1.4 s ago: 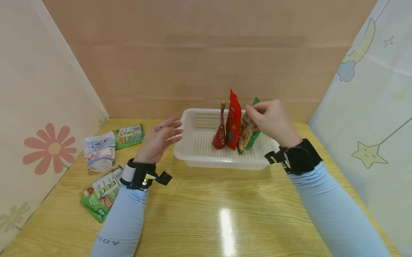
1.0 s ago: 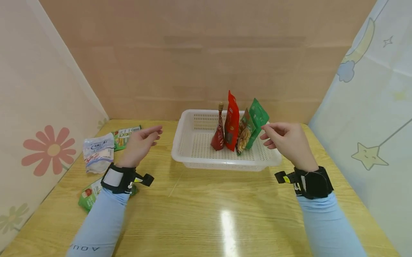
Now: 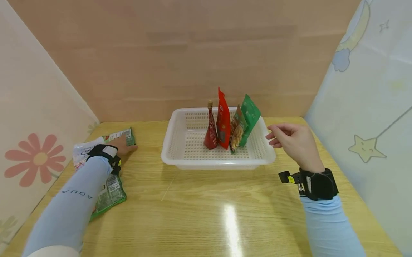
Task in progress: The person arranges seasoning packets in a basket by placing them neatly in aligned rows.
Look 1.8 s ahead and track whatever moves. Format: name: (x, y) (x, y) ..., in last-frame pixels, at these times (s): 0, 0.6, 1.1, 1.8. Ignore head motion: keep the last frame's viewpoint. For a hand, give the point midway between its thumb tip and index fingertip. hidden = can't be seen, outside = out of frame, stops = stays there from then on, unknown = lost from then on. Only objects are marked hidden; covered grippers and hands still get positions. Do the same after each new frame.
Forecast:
yellow and green corn soup packet: (120, 138) (131, 132) (123, 114) (159, 116)
left hand: (130, 142) (127, 141) (119, 113) (144, 116)
right hand: (273, 129) (266, 131) (263, 133) (252, 137)

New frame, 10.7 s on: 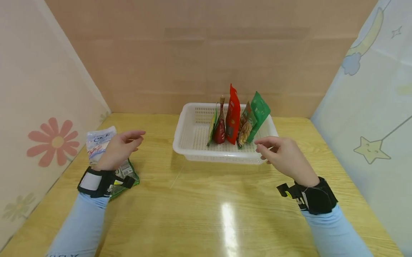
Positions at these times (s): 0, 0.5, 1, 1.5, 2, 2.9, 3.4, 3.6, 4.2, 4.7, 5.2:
brown and green mushroom soup packet: (122, 176) (122, 176) (115, 174) (127, 160) (174, 160) (221, 154) (237, 161) (238, 162) (245, 168) (243, 161) (222, 140)
left hand: (143, 136) (124, 170) (140, 178) (128, 170) (167, 141) (203, 142) (225, 164) (228, 166) (237, 180) (225, 160) (210, 143)
right hand: (259, 147) (255, 156) (234, 160) (225, 170) (222, 163) (238, 147) (249, 143) (250, 146) (254, 159) (248, 149) (235, 131)

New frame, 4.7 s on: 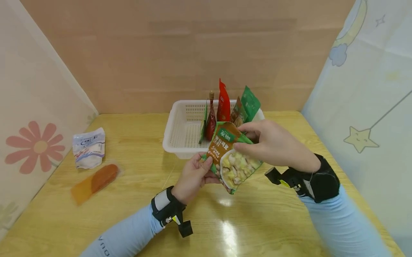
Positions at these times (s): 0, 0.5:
brown and green mushroom soup packet: (232, 156) (212, 136)
left hand: (216, 156) (199, 140)
right hand: (237, 144) (223, 126)

